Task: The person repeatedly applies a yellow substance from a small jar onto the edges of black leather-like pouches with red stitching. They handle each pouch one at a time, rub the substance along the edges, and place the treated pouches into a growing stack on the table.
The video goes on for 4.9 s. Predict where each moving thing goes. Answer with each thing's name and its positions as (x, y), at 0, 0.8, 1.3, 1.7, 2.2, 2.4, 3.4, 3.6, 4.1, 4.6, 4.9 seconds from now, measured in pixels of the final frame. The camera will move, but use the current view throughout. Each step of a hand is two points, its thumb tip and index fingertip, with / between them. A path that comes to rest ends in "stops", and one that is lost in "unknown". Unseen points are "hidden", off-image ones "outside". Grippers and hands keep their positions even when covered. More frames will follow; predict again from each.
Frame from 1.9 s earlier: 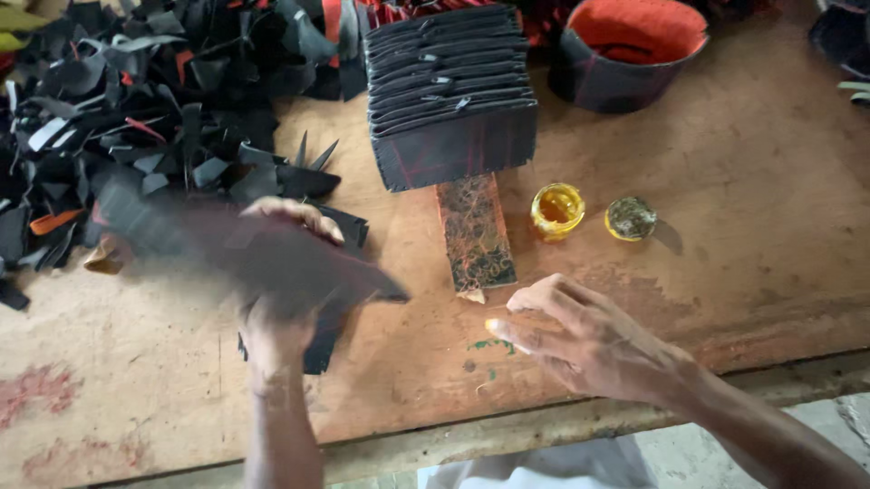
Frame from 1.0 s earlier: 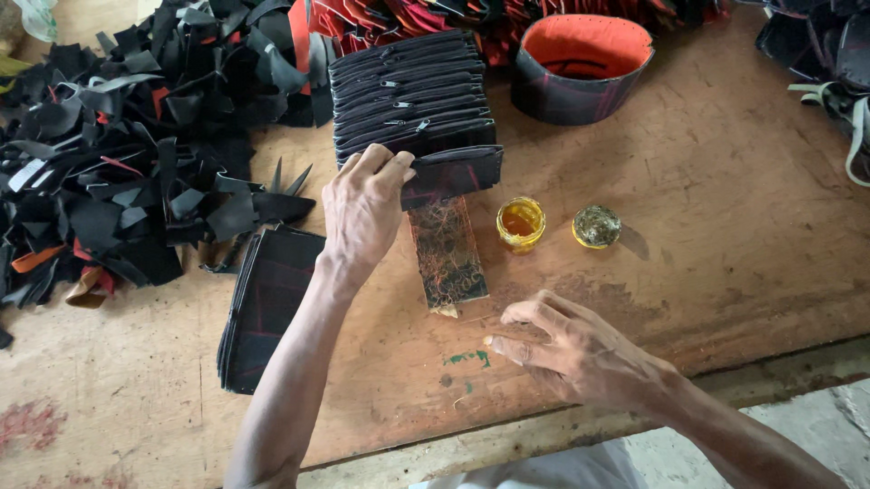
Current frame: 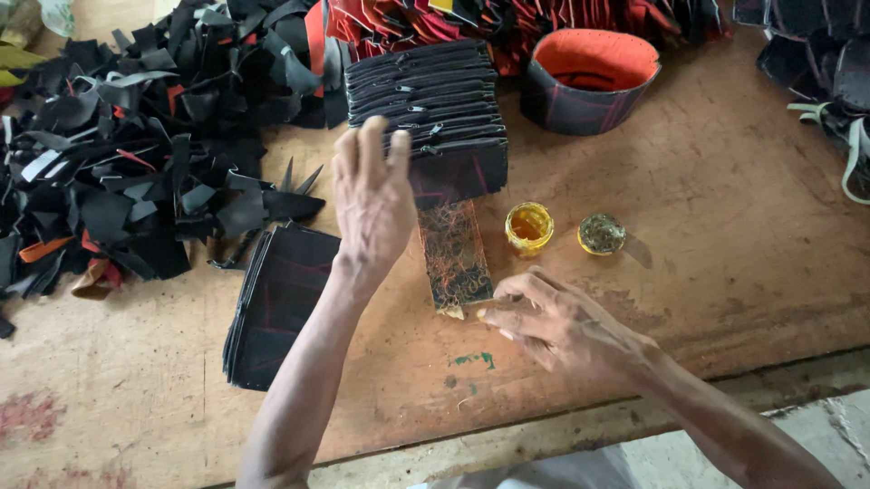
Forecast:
black zip pouch with red stitching: (285, 302) (285, 302) (285, 302) (309, 303) (357, 318) (396, 318) (416, 325) (413, 319) (409, 324) (402, 307) (406, 312)
left hand: (395, 170)/(406, 130) (419, 188)/(424, 135) (324, 290)/(253, 219) (344, 308)/(289, 254) (366, 310)/(348, 274) (405, 301)/(393, 269) (435, 300)/(407, 278) (432, 303)/(398, 285) (427, 301)/(399, 283) (415, 300)/(393, 276) (417, 312)/(405, 288)
right hand: (509, 342)/(485, 321) (510, 332)/(479, 312) (502, 332)/(474, 310) (511, 320)/(484, 302) (562, 280)/(536, 233) (551, 272)/(530, 238) (499, 356)/(494, 263) (498, 367)/(492, 251) (494, 340)/(473, 263) (486, 334)/(478, 248) (465, 366)/(462, 246)

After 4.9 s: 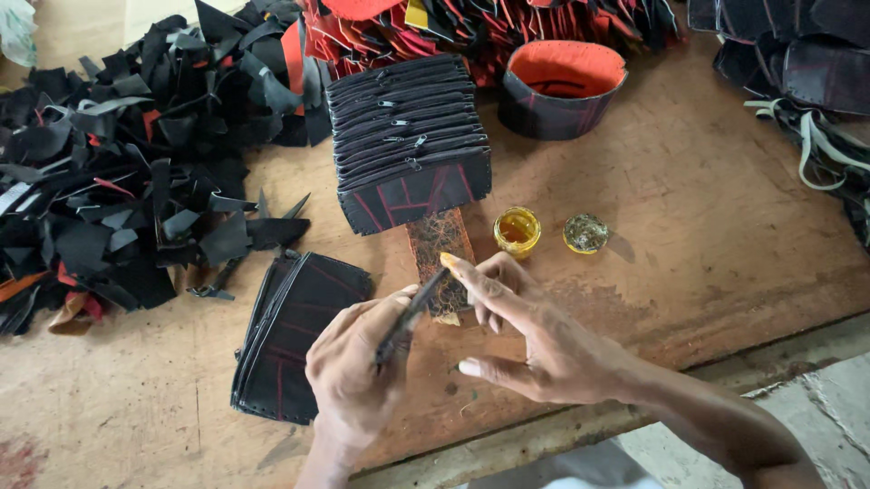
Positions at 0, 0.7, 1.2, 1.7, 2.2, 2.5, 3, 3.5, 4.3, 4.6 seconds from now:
black zip pouch with red stitching: (409, 321) (380, 299) (401, 299) (401, 328) (418, 334) (418, 334) (407, 365) (410, 366) (399, 349) (351, 325)
left hand: (410, 323)/(398, 299) (420, 329)/(416, 306) (430, 329)/(426, 304) (410, 319)/(395, 304) (416, 316)/(400, 300) (420, 322)/(397, 301) (405, 312)/(377, 282) (424, 343)/(408, 310) (398, 303)/(365, 279) (364, 316)/(358, 271)
right hand: (462, 372)/(451, 254) (501, 364)/(477, 288) (506, 378)/(459, 280) (486, 337)/(475, 265) (478, 323)/(451, 273) (552, 239)/(531, 211) (554, 274)/(526, 233) (552, 278)/(530, 242) (634, 235)/(727, 152) (671, 219)/(725, 167)

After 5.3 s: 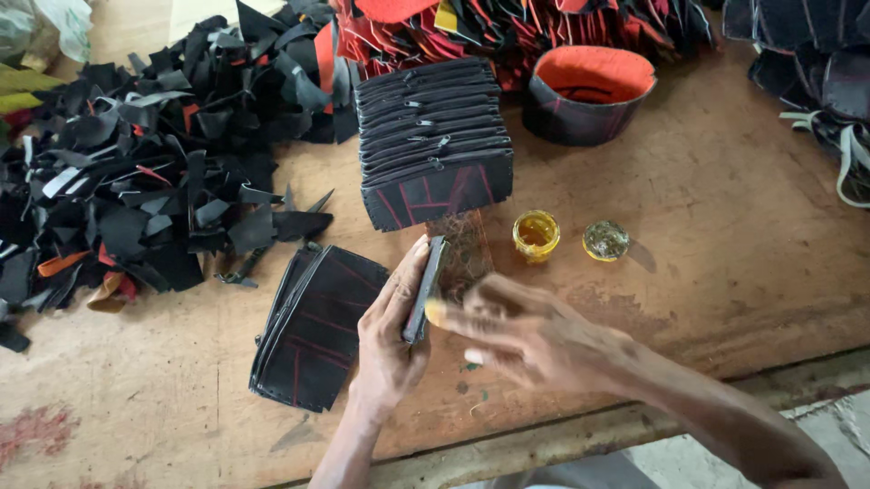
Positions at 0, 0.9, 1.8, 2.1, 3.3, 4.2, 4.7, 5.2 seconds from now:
black zip pouch with red stitching: (426, 288) (421, 280) (396, 362) (412, 355) (413, 352) (409, 325) (410, 333) (417, 340)
left hand: (411, 313)/(422, 244) (403, 318)/(407, 244) (393, 284)/(424, 292) (400, 332)/(435, 321) (421, 337)/(449, 305) (433, 304)/(449, 282) (447, 303)/(466, 287) (456, 308)/(470, 287)
right hand: (463, 352)/(427, 294) (472, 325)/(428, 306) (566, 277)/(542, 240) (594, 238)/(597, 201) (486, 381)/(447, 328) (500, 345)/(455, 336) (513, 314)/(477, 282) (540, 320)/(504, 293)

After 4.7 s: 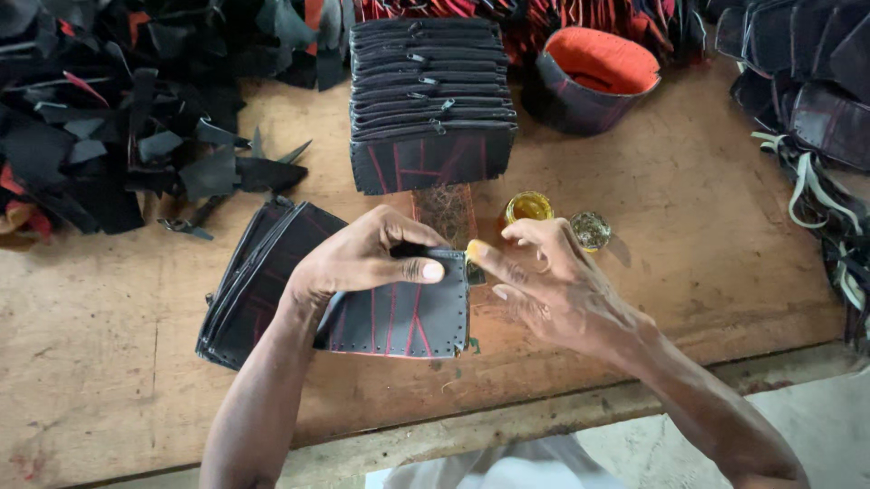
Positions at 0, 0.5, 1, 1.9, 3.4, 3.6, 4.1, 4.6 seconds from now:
black zip pouch with red stitching: (397, 307) (403, 315) (401, 320) (401, 314) (411, 259) (406, 258) (399, 256) (392, 254)
left hand: (444, 279)/(459, 264) (452, 285)/(464, 265) (457, 288)/(466, 267) (450, 279)/(457, 257) (448, 308)/(475, 275) (441, 313)/(469, 276) (432, 313)/(461, 273) (428, 313)/(455, 267)
right hand: (500, 297)/(474, 261) (524, 306)/(501, 275) (538, 278)/(485, 275) (517, 311)/(474, 293) (570, 257)/(565, 223) (556, 274)/(567, 219) (528, 340)/(508, 277) (513, 327)/(485, 278)

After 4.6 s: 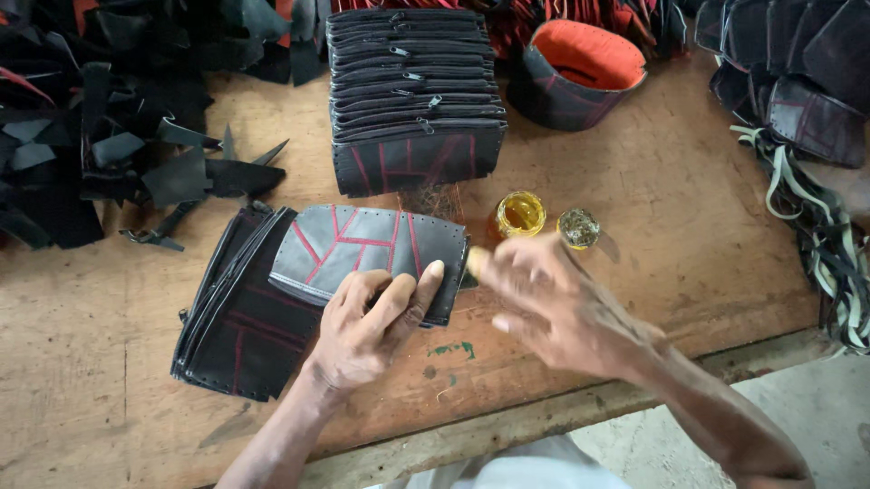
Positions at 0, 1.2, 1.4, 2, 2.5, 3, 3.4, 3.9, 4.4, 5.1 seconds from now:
black zip pouch with red stitching: (370, 259) (361, 258) (362, 259) (360, 258) (319, 277) (442, 317) (434, 338) (429, 342) (424, 338) (419, 330)
left hand: (409, 320)/(438, 272) (408, 314)/(429, 260) (409, 315)/(430, 259) (406, 312)/(425, 258) (252, 262)/(266, 256) (424, 292)/(430, 257) (442, 313)/(448, 271) (435, 314)/(444, 276) (430, 311)/(440, 272) (424, 307)/(429, 272)
right hand: (496, 330)/(469, 282) (498, 307)/(455, 288) (492, 310)/(451, 296) (489, 335)/(444, 319) (547, 275)/(536, 227) (536, 270)/(518, 228) (584, 244)/(603, 201) (500, 346)/(490, 229) (488, 349)/(469, 273) (497, 358)/(465, 336)

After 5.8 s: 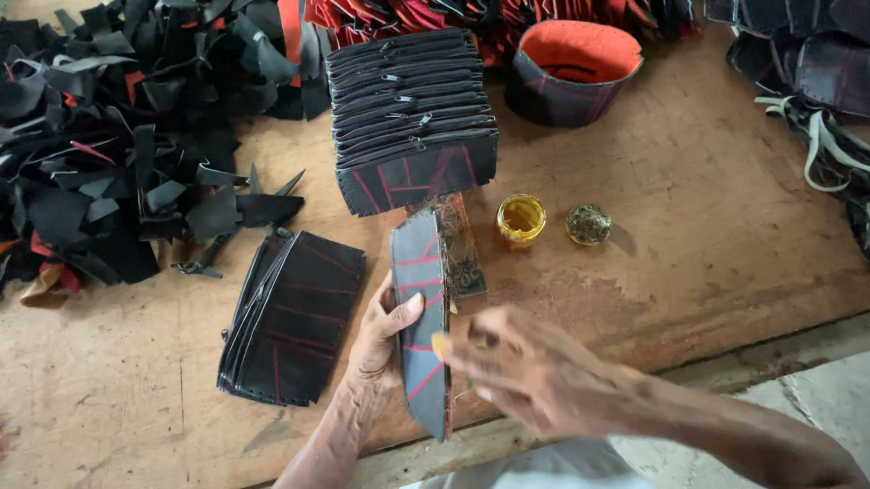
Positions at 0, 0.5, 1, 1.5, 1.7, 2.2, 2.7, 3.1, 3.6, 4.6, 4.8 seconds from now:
black zip pouch with red stitching: (421, 321) (430, 296) (432, 290) (422, 287) (419, 288) (398, 269) (389, 266) (398, 273) (429, 289) (466, 301) (467, 301)
left hand: (421, 302)/(427, 261) (420, 292)/(430, 257) (436, 316)/(429, 256) (426, 314)/(419, 250) (423, 315)/(416, 249) (403, 296)/(398, 246) (397, 293)/(390, 240) (402, 301)/(396, 244) (425, 318)/(420, 247) (462, 332)/(448, 240) (464, 333)/(449, 240)
right hand: (478, 390)/(440, 346) (554, 268)/(525, 221) (564, 263)/(536, 223) (504, 379)/(474, 255) (493, 381)/(456, 261) (475, 388)/(437, 347) (477, 384)/(429, 378) (485, 327)/(434, 335) (504, 321)/(455, 320) (586, 235)/(541, 218) (583, 234)/(537, 219)

